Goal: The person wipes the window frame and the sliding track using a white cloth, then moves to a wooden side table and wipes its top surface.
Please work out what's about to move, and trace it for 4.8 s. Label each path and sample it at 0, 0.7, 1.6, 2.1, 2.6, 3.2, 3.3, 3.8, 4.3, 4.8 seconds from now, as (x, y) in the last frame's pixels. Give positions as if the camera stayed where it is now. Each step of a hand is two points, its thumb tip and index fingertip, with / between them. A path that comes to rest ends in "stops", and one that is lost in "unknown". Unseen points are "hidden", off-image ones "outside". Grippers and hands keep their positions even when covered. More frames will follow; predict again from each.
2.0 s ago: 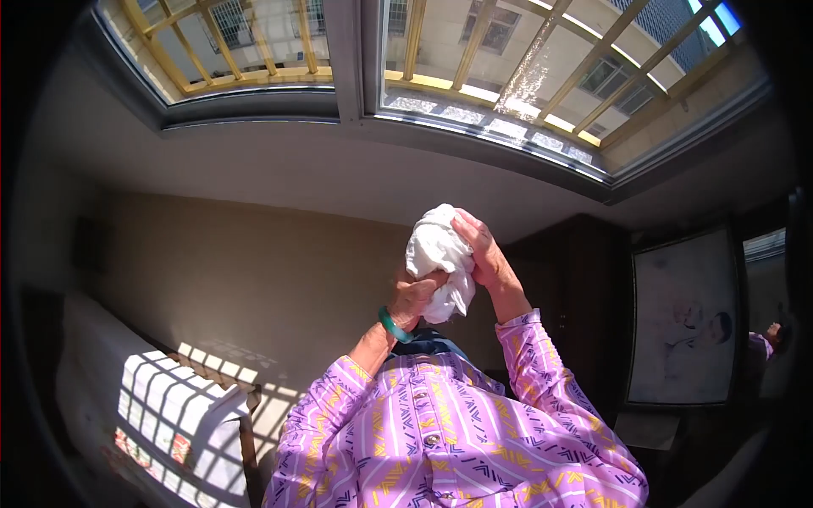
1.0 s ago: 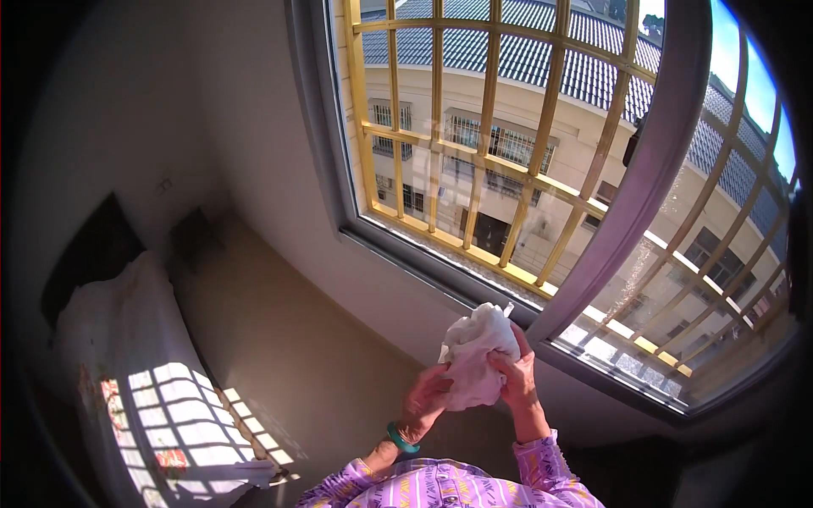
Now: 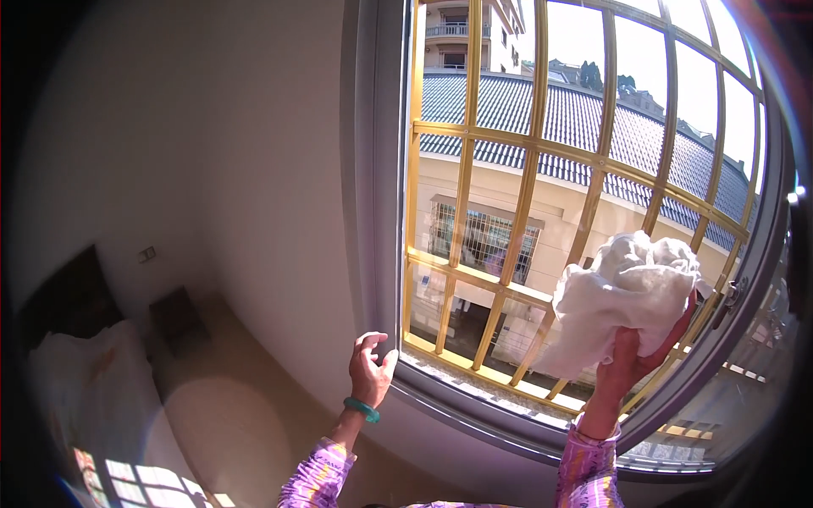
white cloth: (622, 300) (438, 293) (431, 397) (521, 450) (517, 449) (471, 469) (495, 480) (517, 504) (523, 504) (504, 475)
sliding glass window sash with gray frame: (572, 203) (572, 203) (572, 203) (505, 340) (507, 342) (568, 362) (586, 373) (641, 393) (686, 384) (670, 402)
left hand: (394, 352)/(385, 337) (392, 303)/(389, 289) (369, 286)/(358, 287) (388, 299)/(377, 296) (417, 304)/(396, 282) (501, 339)/(493, 312) (524, 354)/(521, 329) (599, 396)/(601, 352) (637, 407)/(628, 363) (593, 406)/(593, 392)
right hand: (627, 321)/(684, 296) (451, 308)/(441, 281) (439, 413)/(450, 393) (523, 464)/(547, 450) (506, 460)/(532, 444) (483, 477)/(506, 463) (509, 487)/(530, 480) outside/(546, 507) outside/(553, 504) (520, 481)/(542, 465)

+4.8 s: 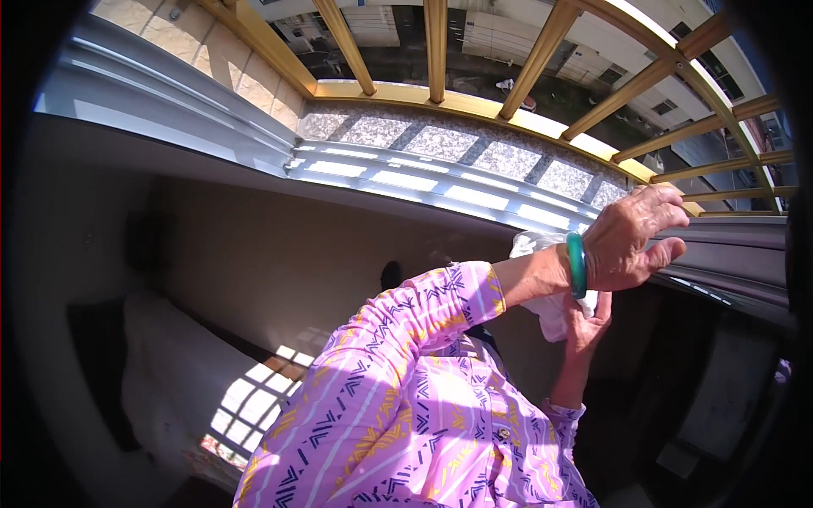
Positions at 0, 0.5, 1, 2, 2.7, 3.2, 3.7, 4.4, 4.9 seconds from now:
white cloth: (546, 286) (325, 151) (581, 214) (552, 219) (552, 197) (426, 51) hidden hidden hidden
sliding glass window sash with gray frame: (737, 244) (733, 260) stops
left hand: (680, 257)/(681, 225) (284, 243)/(290, 246) (333, 183)/(330, 167) (346, 179)/(341, 164) (352, 179)/(349, 168) (353, 177)/(349, 164) (356, 174)/(352, 164) stops
right hand: (567, 300)/(591, 271) (304, 172)/(301, 150) (578, 232)/(575, 218) (560, 192)/(559, 201) (565, 200)/(571, 179) (438, 59)/(470, 45) unknown

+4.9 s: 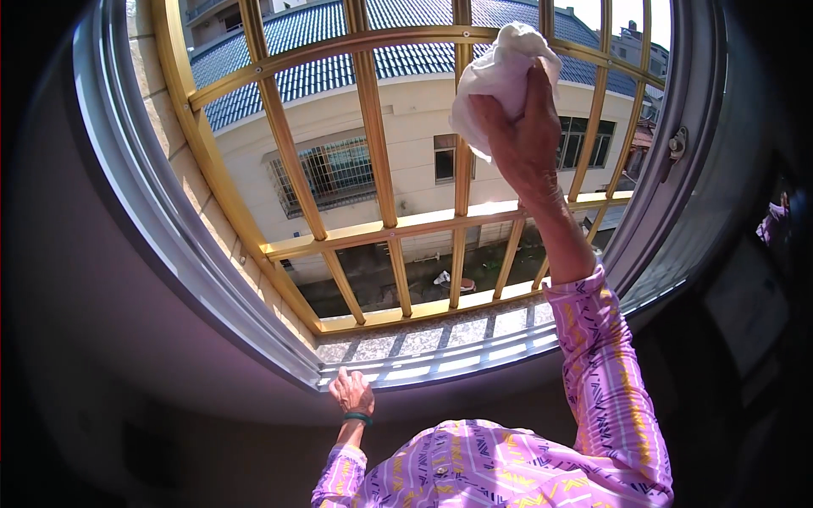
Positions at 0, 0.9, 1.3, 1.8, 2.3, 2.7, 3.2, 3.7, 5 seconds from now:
white cloth: (502, 79) outside outside outside (249, 59) (270, 121) (303, 204) (254, 238) (572, 169)
left hand: (363, 379)/(359, 376) (367, 377)/(362, 375) (365, 383)/(360, 379) (368, 380)/(361, 377) (371, 382)/(363, 378) (368, 382)/(361, 378) (371, 380)/(362, 373) (372, 381)/(366, 375) (335, 246)/(327, 244)
right hand: (476, 96)/(513, 65) outside outside outside (239, 27)/(245, 6) (208, 96)/(206, 87) (285, 178)/(303, 149) (265, 243)/(258, 220) (572, 147)/(588, 139)

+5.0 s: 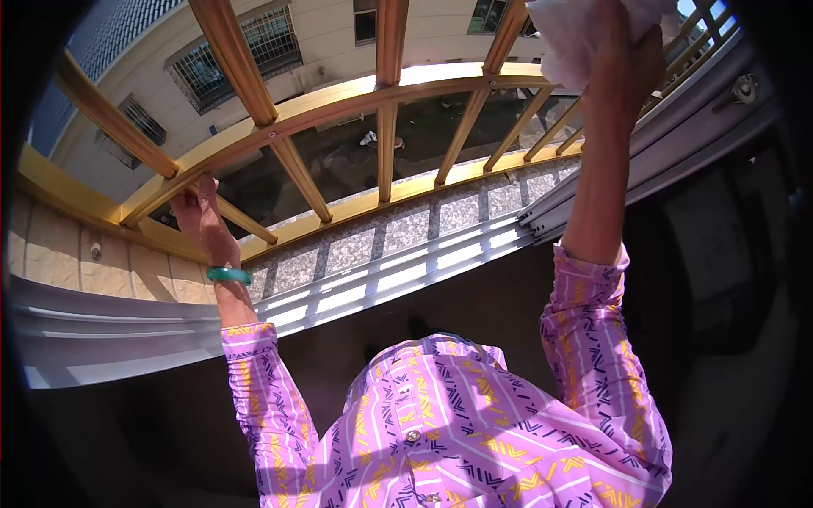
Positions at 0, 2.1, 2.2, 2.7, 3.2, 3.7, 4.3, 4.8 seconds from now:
white cloth: (584, 36) (400, 216) (403, 213) (445, 236) (482, 238) (446, 246) (410, 241) (440, 228)
left hand: (200, 172)/(194, 170) (156, 196)/(166, 196) (160, 193)/(171, 195) (156, 196)/(162, 192) (165, 187)/(170, 181) (166, 190)/(171, 186) (390, 241)/(380, 214) (420, 232)/(410, 195)
right hand: (597, 6)/(615, 5) (429, 226)/(428, 206) (431, 228)/(429, 206) (454, 265)/(445, 247) (505, 230)/(496, 208) (440, 260)/(446, 246) (437, 239)/(422, 201) (498, 220)/(491, 216)

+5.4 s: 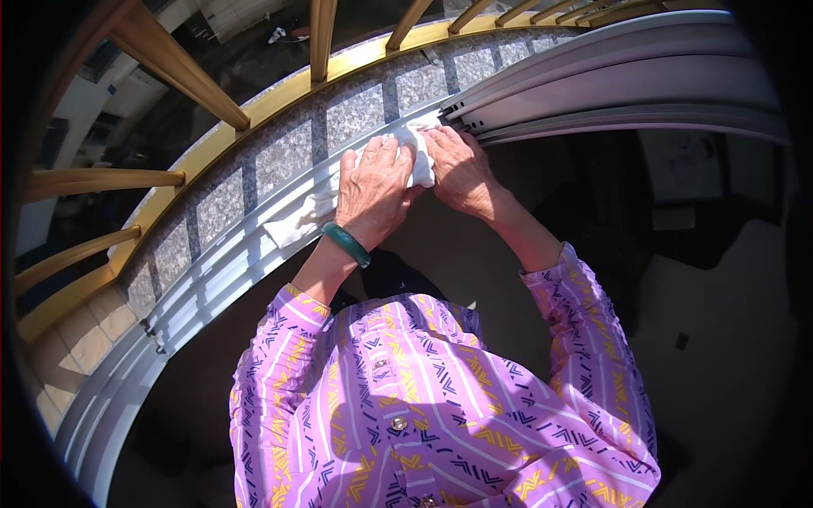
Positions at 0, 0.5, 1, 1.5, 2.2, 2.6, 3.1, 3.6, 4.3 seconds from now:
white cloth: (409, 159) (276, 234) (336, 190) (406, 138) (401, 129) (242, 245) (172, 309) (332, 191) (256, 239)
left hand: (417, 187)/(405, 144) (272, 261)/(262, 224) (325, 218)/(319, 176) (402, 160)/(396, 129) (399, 148)/(383, 130) (241, 258)/(224, 243) (178, 315)/(162, 306) (373, 169)/(362, 148) (242, 320)/(244, 321)
right hand: (427, 161)/(423, 138) (310, 231)/(313, 216) (365, 191)/(365, 186) (429, 133)/(423, 116) (427, 134)/(425, 128) (278, 234)/(278, 226) (197, 302)/(194, 293) (409, 143)/(387, 135) (225, 295)/(213, 300)

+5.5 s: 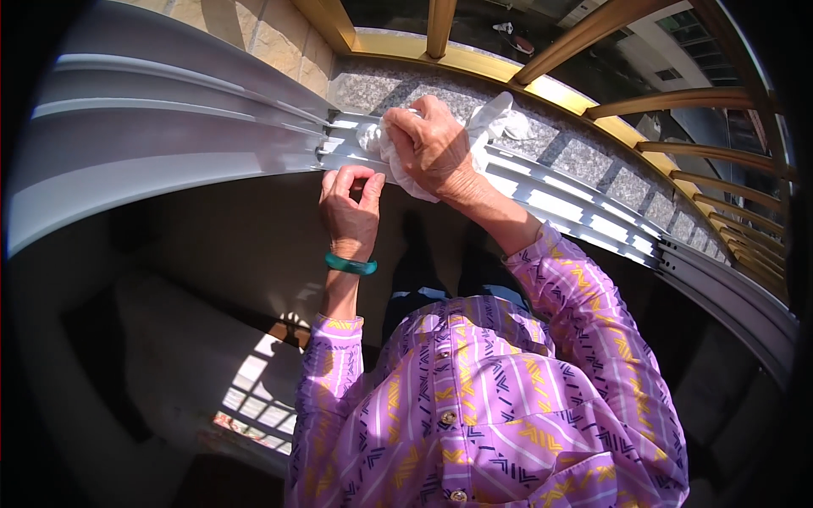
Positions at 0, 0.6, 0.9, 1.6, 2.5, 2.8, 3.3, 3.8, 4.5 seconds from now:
white cloth: (445, 144) (401, 133) (529, 173) (520, 170) (553, 188) (548, 180) (590, 215) (624, 213) (605, 320)
sliding glass window sash with gray frame: (734, 298) (734, 298) (734, 298) (734, 298) (734, 298) (734, 298) (734, 298) (734, 298) (761, 316)
left hand: (374, 178)/(366, 175) (367, 178)/(360, 171) (371, 171)/(360, 173) (367, 171)/(357, 178) (363, 166)/(354, 172) (345, 165)/(337, 170) (348, 163)/(340, 172) (347, 166)/(340, 171) (716, 327)/(767, 264)
right hand: (400, 131)/(395, 121) (358, 136)/(367, 129) (522, 175)/(518, 165) (468, 169)/(473, 156) (496, 181)/(498, 173) (511, 194)/(511, 191) (544, 215)/(542, 203) (583, 238)/(586, 236) (629, 309)/(619, 310)

